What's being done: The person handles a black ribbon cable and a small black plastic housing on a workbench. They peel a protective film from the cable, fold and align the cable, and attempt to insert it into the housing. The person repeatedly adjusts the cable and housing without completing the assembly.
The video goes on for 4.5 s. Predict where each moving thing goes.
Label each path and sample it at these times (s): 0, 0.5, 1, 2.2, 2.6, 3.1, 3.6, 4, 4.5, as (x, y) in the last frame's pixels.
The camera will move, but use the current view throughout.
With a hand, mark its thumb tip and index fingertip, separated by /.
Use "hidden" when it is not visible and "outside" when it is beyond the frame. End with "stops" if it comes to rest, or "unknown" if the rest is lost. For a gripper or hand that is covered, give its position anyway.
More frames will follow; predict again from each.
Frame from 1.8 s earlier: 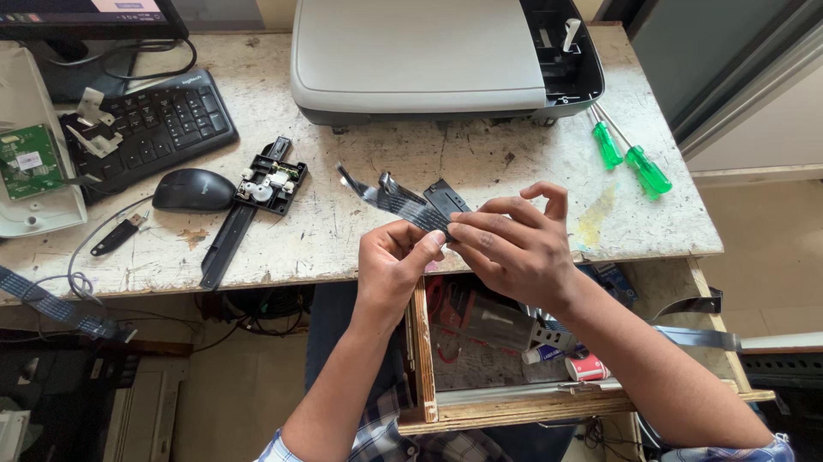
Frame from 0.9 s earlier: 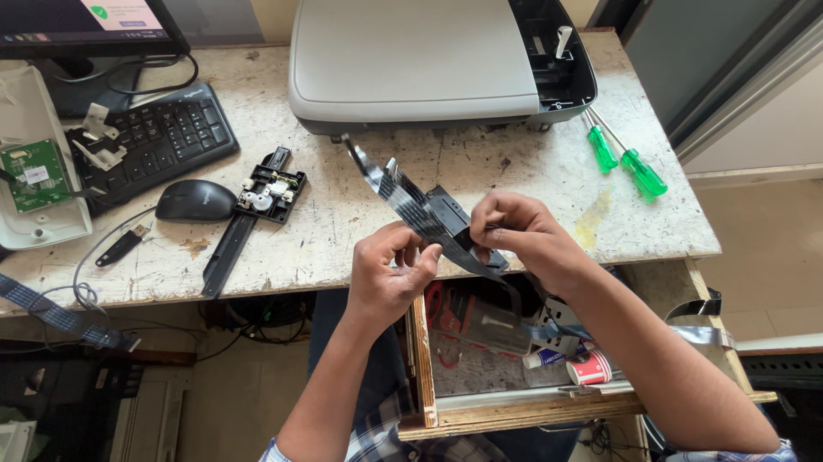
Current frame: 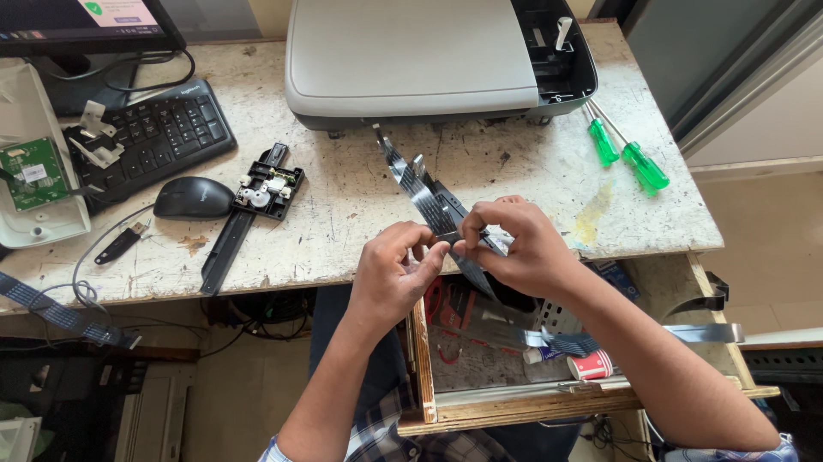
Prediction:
left hand: (446, 249)/(432, 249) (455, 259)/(448, 231) (454, 255)/(454, 230) (452, 258)/(457, 228) (450, 260)/(460, 230) (451, 255)/(464, 240) (445, 259)/(463, 242) (443, 255)/(459, 237) (439, 250)/(457, 238)
right hand: (461, 253)/(477, 244) (462, 248)/(493, 241) (464, 250)/(496, 242) (465, 257)/(488, 244) (466, 255)/(490, 243) (472, 250)/(505, 237) (475, 251)/(504, 228) (472, 247)/(471, 233) (473, 268)/(465, 239)

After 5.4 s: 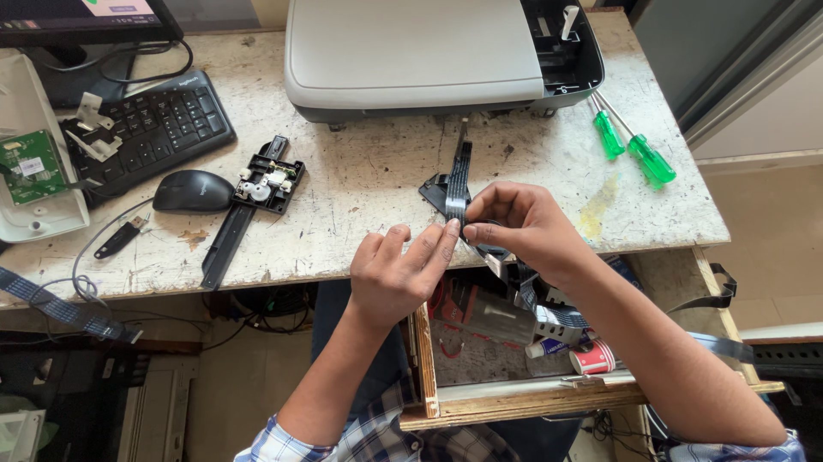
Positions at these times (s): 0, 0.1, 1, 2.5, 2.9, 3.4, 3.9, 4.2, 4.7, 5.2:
black ribbon cable: (458, 221) (457, 221) (459, 218) (446, 231) (443, 231) (445, 234) (447, 235) (456, 231) (460, 229) (448, 234)
left hand: (436, 241)/(452, 220) (440, 239)/(455, 220) (442, 235)/(454, 219) (446, 243)/(439, 234) (441, 242)/(439, 234) (443, 244)/(442, 243) (444, 249)/(444, 247) (450, 254)/(452, 247) (451, 246)/(452, 238) (443, 244)/(441, 238)
right hand: (470, 231)/(469, 218) (471, 231)/(472, 217) (476, 225)/(465, 217) (459, 232)/(469, 227) (457, 233)/(473, 218) (455, 235)/(475, 223) (455, 240)/(473, 220) (452, 238)/(476, 210) (457, 237)/(486, 206) (460, 240)/(478, 204)

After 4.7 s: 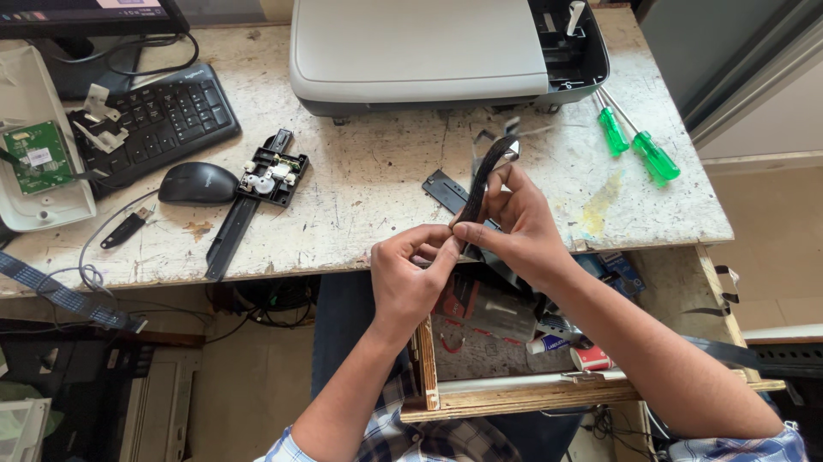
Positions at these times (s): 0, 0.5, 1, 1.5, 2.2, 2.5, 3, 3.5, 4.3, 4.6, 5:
black ribbon cable: (465, 221) (453, 226) (450, 229) (451, 228) (452, 229) (451, 231) (452, 230) (449, 235) (447, 239) stops
left hand: (456, 238)/(457, 230) (448, 235)/(446, 230) (448, 236)/(444, 230) (449, 238)/(448, 235) (449, 240)/(448, 244) (447, 233)/(445, 242) (452, 239)/(448, 243) (452, 248)/(445, 256) (453, 243)/(446, 250) (455, 251)/(440, 264) (443, 239)/(432, 252)
right hand: (463, 229)/(491, 199) (465, 232)/(484, 196) (463, 234)/(486, 204) (463, 236)/(490, 208) (460, 247)/(487, 214) (457, 254)/(485, 219) (459, 250)/(488, 214) (457, 255)/(488, 220) (455, 258)/(483, 223) (457, 257)/(482, 221) (455, 251)/(485, 219)

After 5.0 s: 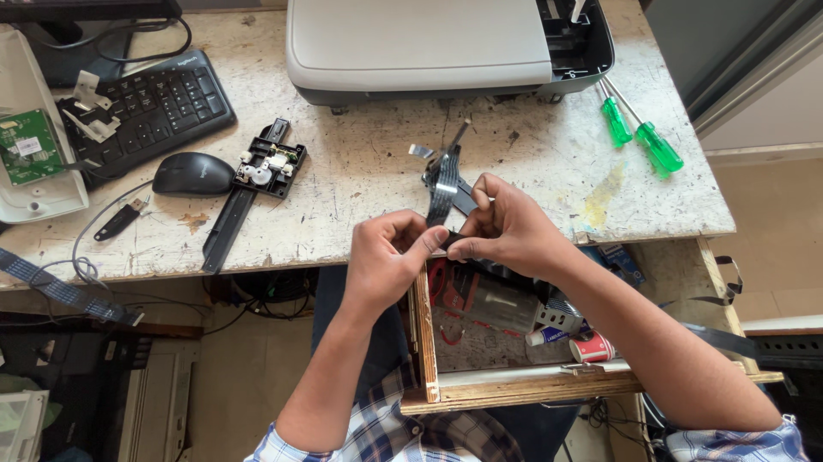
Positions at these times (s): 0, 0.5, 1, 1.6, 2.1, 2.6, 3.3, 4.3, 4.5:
black ribbon cable: (446, 236) (435, 214) (429, 212) (420, 206) (417, 205) (427, 211) (460, 221) (454, 192) (456, 193)
left hand: (444, 231)/(432, 245) (406, 189)/(397, 212) (393, 184)/(385, 205) (345, 166)/(343, 187) (343, 162)/(343, 182) (370, 167)/(366, 172) (447, 203)/(436, 207) (419, 185)/(412, 206) (420, 186)/(411, 205)
right hand: (455, 244)/(486, 211) (459, 214)/(451, 221) (460, 223)/(448, 217) (476, 228)/(464, 226) (478, 228)/(465, 227) (479, 229)/(466, 229) (475, 203)/(472, 216) (487, 200)/(499, 198) (490, 194)/(503, 191)

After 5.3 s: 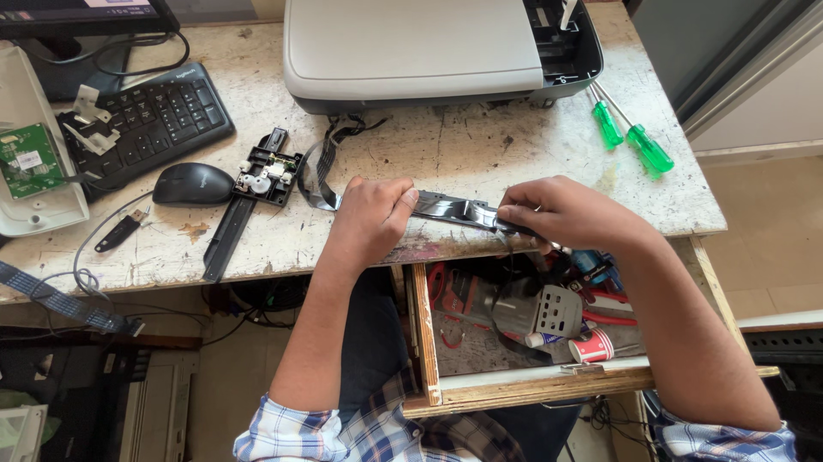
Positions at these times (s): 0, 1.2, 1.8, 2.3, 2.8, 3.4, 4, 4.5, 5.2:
black ribbon cable: (453, 209) (440, 214) (438, 216) (439, 217) (438, 219) (438, 220) (444, 221) (453, 219) (460, 214)
flat black plastic housing: (460, 214) (441, 204) (440, 204) (441, 205) (441, 206) (441, 207) (447, 206) (464, 218) (464, 218)
left hand: (412, 191)/(402, 214) (413, 195)/(405, 212) (413, 197)/(405, 215) (413, 197)/(405, 216) (413, 201)/(410, 213) (417, 204)/(409, 215) (417, 205)/(414, 213) (406, 216)/(415, 209) (373, 210)/(402, 198)
right hand: (501, 213)/(505, 226) (468, 211)/(459, 207) (466, 216)/(456, 212) (467, 220)/(459, 217) (466, 221)/(457, 216) (461, 226)/(453, 222) (475, 227)/(465, 223) (501, 227)/(491, 225) (541, 210)/(536, 205)

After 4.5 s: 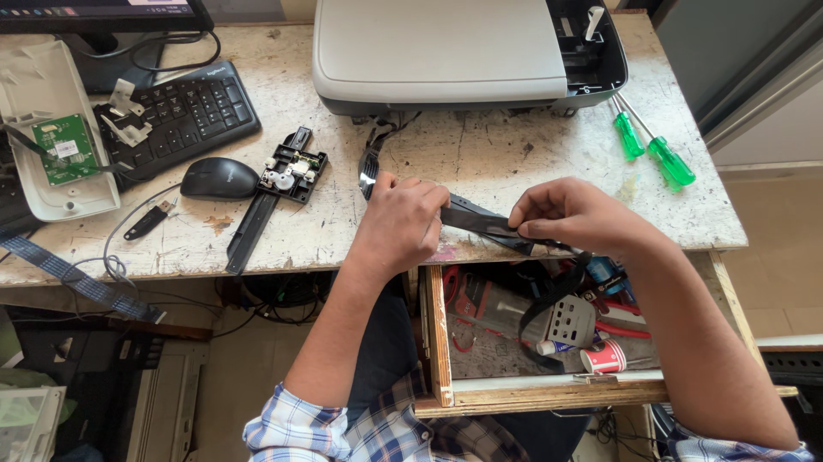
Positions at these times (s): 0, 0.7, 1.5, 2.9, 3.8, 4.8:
black ribbon cable: (476, 222) (484, 217) (478, 220) (469, 218) (510, 218) (514, 219)
left hand: (429, 217)/(438, 211) (399, 210)/(429, 199) (388, 224)/(410, 213) (374, 214)/(387, 214) (510, 225)/(519, 192) (508, 212)/(503, 218)
right hand: (523, 232)/(513, 230) (564, 217)/(559, 212) (557, 216)/(556, 215) (548, 219)/(547, 215) (526, 221)/(539, 211) (528, 221)/(533, 213)

